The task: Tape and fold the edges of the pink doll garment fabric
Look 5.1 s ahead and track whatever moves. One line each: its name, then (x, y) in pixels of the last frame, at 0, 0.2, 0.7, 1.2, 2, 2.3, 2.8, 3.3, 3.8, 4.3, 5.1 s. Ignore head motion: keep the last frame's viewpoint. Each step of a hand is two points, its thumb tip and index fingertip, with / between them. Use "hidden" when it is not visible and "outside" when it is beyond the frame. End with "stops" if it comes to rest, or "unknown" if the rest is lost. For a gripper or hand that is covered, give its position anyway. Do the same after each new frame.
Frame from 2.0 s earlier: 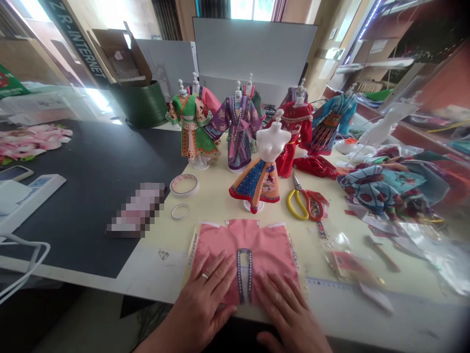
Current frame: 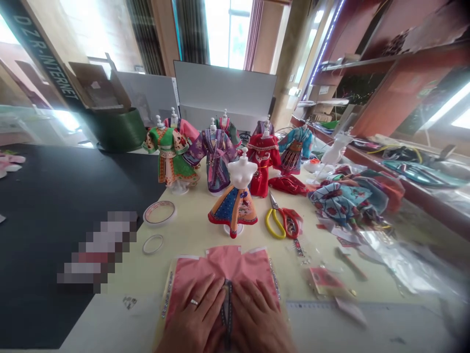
pink doll garment fabric: (226, 282) (224, 281) (223, 281) (223, 282) (223, 287) (224, 287) (223, 289) (222, 294) (225, 293) (224, 293) (225, 305)
left hand: (218, 317)/(228, 289) (218, 319)/(227, 291) (217, 318)/(226, 293) (216, 323)/(224, 300) (208, 322)/(219, 302) (217, 326)/(228, 294) (200, 318)/(208, 283) (173, 302)/(181, 267) (184, 313)/(191, 272) (176, 299)/(185, 287) (174, 301)/(182, 304)
right hand: (234, 321)/(227, 294) (234, 321)/(229, 295) (234, 321)/(229, 295) (238, 319)/(231, 299) (245, 322)/(236, 310) (243, 322)/(232, 304) (246, 324)/(236, 306) (275, 306)/(268, 286) (298, 302)/(293, 282) (279, 295)/(272, 282) (281, 290)/(277, 293)

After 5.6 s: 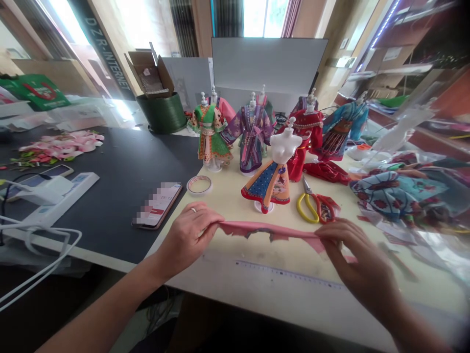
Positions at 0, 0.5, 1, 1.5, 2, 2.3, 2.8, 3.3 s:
pink doll garment fabric: (264, 231) (255, 257) (256, 256) (256, 255) (255, 254) (254, 254) (254, 260) (253, 261)
left hand: (216, 224)/(225, 224) (208, 268)/(217, 264) (205, 256)/(199, 261) (208, 254)/(206, 253) (207, 251)/(204, 237) (207, 254)/(212, 240) (204, 260)/(208, 252) (205, 260)/(211, 255)
right hand: (324, 241)/(320, 240) (314, 293)/(304, 282) (315, 269)/(315, 263) (307, 261)/(305, 251) (307, 255)/(304, 247) (305, 258)/(300, 247) (306, 263)/(301, 251) (304, 264)/(301, 252)

